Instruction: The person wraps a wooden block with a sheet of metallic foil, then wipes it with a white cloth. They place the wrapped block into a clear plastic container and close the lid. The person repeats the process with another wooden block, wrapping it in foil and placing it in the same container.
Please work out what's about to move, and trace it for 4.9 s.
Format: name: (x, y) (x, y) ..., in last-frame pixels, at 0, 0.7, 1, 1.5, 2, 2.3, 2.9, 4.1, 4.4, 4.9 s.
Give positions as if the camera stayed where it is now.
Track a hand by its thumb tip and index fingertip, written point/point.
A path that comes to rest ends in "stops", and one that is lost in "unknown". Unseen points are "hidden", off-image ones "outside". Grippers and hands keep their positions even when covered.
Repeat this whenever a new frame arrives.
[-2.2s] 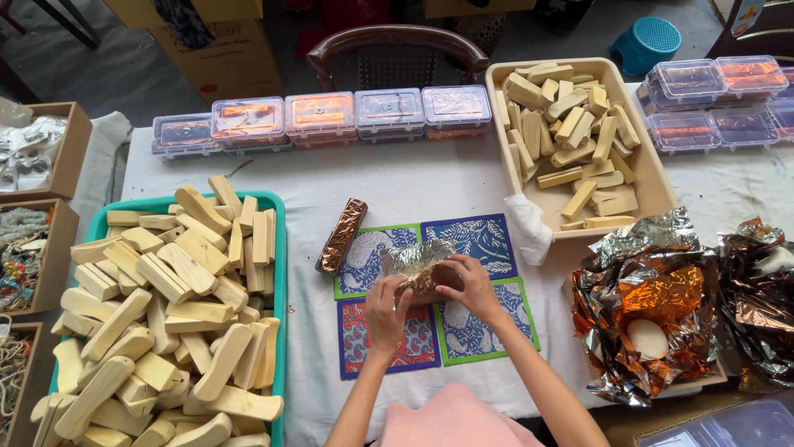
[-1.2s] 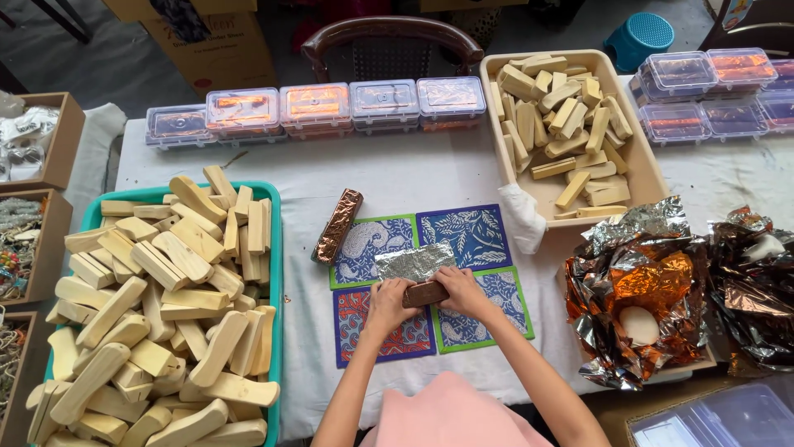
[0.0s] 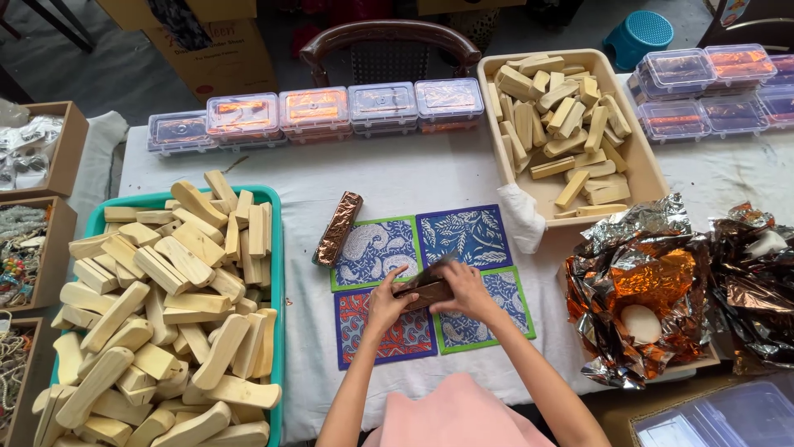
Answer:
block wrapped in copper foil: (426, 292) (423, 294) (422, 296) (424, 296) (424, 294) (428, 294) (429, 292) (367, 231) (361, 230) (358, 229)
left hand: (418, 298)/(406, 264) (408, 299)/(414, 289) (425, 315)/(419, 294) (414, 296)/(418, 290) (422, 309)/(418, 286) (418, 310)/(417, 290) (417, 309)/(416, 289) (360, 250)/(352, 242) (350, 245)/(343, 239) (364, 250)/(352, 242)
right hand: (432, 313)/(435, 271) (448, 299)/(441, 283) (449, 302)/(442, 287) (450, 294)/(443, 284) (444, 298)/(442, 284) (456, 282)/(465, 283) (449, 289)/(457, 260) (471, 304)/(482, 284) stops

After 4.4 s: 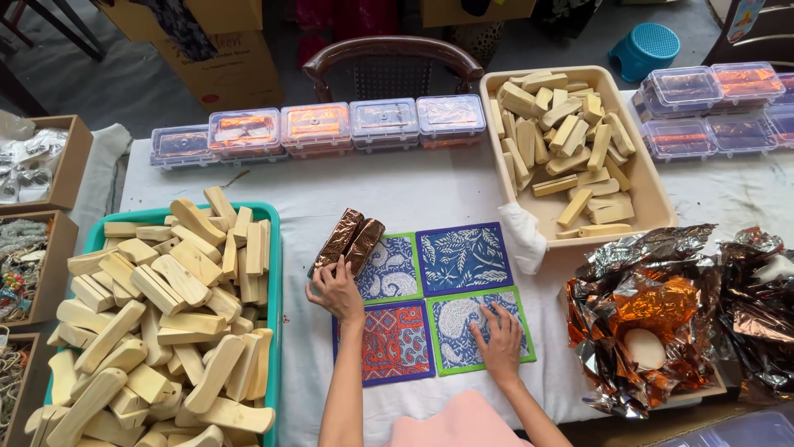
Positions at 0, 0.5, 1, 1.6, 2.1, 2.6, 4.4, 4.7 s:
white cloth: (522, 237) (522, 237) (522, 237) (453, 276) (442, 296) (444, 314) (453, 319) (449, 325)
left hand: (349, 264)/(342, 258) (363, 270)/(352, 262) (442, 342)/(438, 326) (454, 332)/(436, 305) (425, 322)/(417, 301) (433, 325)/(416, 314) (444, 332)/(433, 323) (440, 335)/(434, 329)
right hand: (471, 327)/(483, 306) (472, 326)/(484, 306) (497, 294)/(517, 278) (473, 283)/(473, 275) (450, 303)/(456, 279) (465, 317)/(471, 303) unknown

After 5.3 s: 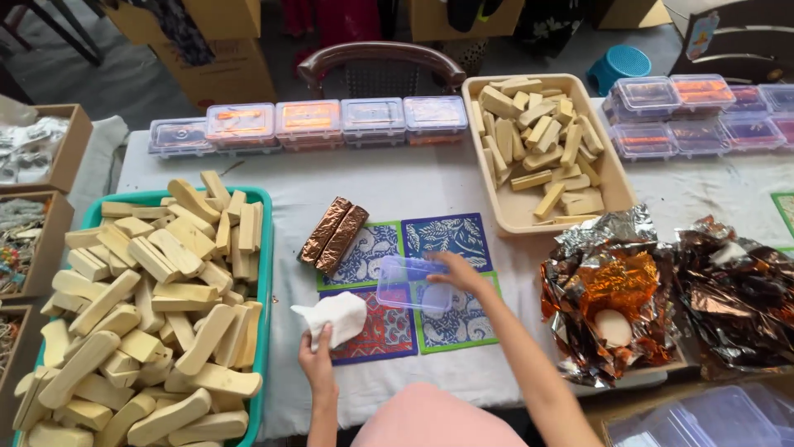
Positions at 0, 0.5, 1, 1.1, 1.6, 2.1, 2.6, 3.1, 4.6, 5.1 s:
white cloth: (333, 318) (318, 329) (435, 302) (469, 286) (450, 295) (460, 298) (473, 253) (427, 274) (421, 286) (419, 265)
clear plastic container with hinged lid: (414, 284) (401, 278) (401, 278) (401, 278) (410, 279) (416, 278) (414, 280) (386, 292) (377, 293) (379, 294)
left hand: (331, 329)/(326, 322) (317, 338)/(312, 335) (404, 323)/(398, 309) (385, 313)/(380, 301) (387, 263)/(376, 244) (400, 259)/(397, 246) (391, 307)/(399, 291) (362, 288)/(369, 280) (361, 298)/(359, 287) (362, 299)/(358, 287)
right hand: (429, 279)/(426, 255) (429, 281)/(458, 252) (452, 298)/(446, 291) (481, 291)/(478, 281) (444, 302)/(452, 281) (461, 296)/(465, 287) (471, 258)/(470, 246) (415, 303)/(410, 294) (415, 298)/(417, 303) (411, 285)/(401, 271)

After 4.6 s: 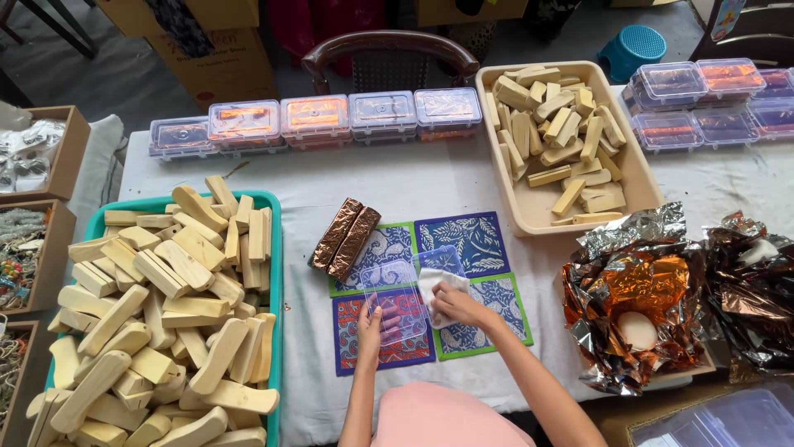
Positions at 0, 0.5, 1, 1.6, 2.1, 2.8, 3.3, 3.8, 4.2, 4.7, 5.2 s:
white cloth: (439, 292) (437, 271) (432, 269) (416, 306) (417, 304) (444, 280) (421, 280) (421, 292) (441, 282) (415, 283) (452, 270)
clear plastic container with hinged lid: (397, 303) (399, 304) (395, 302) (411, 279) (434, 294) (437, 281) stops
left hand: (379, 307)/(375, 294) (379, 307)/(374, 294) (404, 336)/(396, 327) (386, 274)/(375, 264) (429, 331)/(395, 289) (425, 313)/(403, 282) stops
right hand: (434, 304)/(436, 310) (429, 292)/(418, 277) (429, 274)/(431, 261) (412, 318)/(406, 304) (409, 308)/(408, 292) (446, 287)/(444, 271) (423, 292)/(413, 271) (424, 302)/(418, 303) (438, 295)/(433, 282) (414, 290)/(405, 279) (454, 282)/(441, 264)

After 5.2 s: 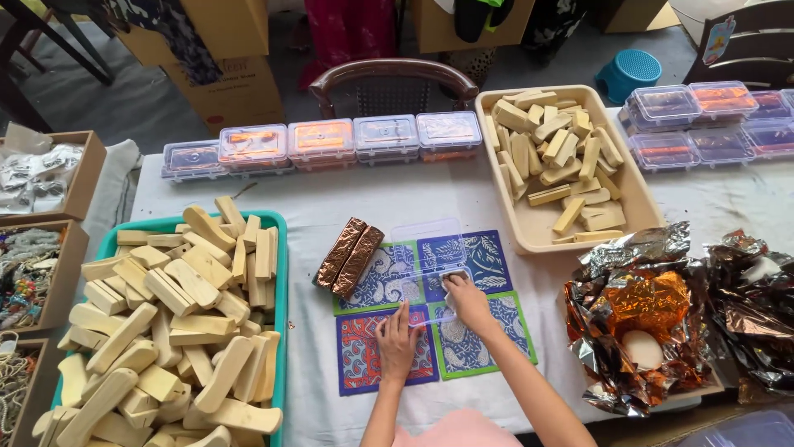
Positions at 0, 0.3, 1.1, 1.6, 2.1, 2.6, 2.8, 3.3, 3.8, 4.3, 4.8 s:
block wrapped in copper foil: (357, 261) (357, 261) (357, 261) (357, 261) (357, 261) (361, 251) (364, 251) (369, 253) (425, 280) (438, 288) (455, 288)
white cloth: (454, 286) (455, 288) (418, 303) (528, 290) stops
left hand: (422, 328)/(405, 300) (422, 327)/(405, 300) (420, 327)/(404, 300) (420, 326)/(406, 299) (373, 293)/(367, 285) (366, 269)/(349, 250) (368, 267)/(348, 250) (374, 271)/(354, 256) (420, 289)/(402, 278) (430, 297)/(421, 287) (448, 305)/(442, 280)
right hand: (456, 298)/(444, 279) (459, 297)/(454, 289) (419, 299)/(420, 284) (525, 316)/(517, 292) (440, 338)/(434, 318) (440, 328)/(431, 313) (438, 328)/(430, 314) (429, 330)/(426, 309) (439, 296)/(437, 280) (455, 290)/(447, 288) (473, 290)/(455, 285)

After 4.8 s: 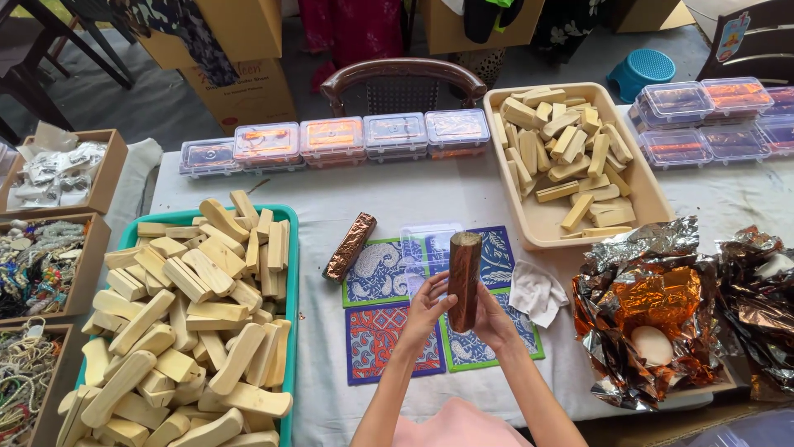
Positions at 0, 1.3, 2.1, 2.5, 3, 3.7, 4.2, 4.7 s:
block wrapped in copper foil: (463, 282) (437, 299) (449, 302) (449, 304) (453, 305) (445, 306) stops
left hand: (455, 298)/(449, 274) (422, 299)/(411, 297) (450, 315)/(440, 293) (450, 315)/(441, 294) (449, 317)/(441, 296) (440, 318)/(435, 295) (413, 308)/(419, 276) (433, 315)/(422, 297)
right hand: (481, 285)/(462, 279) (447, 293)/(447, 286) (455, 291)/(454, 280) (469, 300)/(462, 287) (477, 299)/(465, 279) (461, 323)/(450, 294) stops

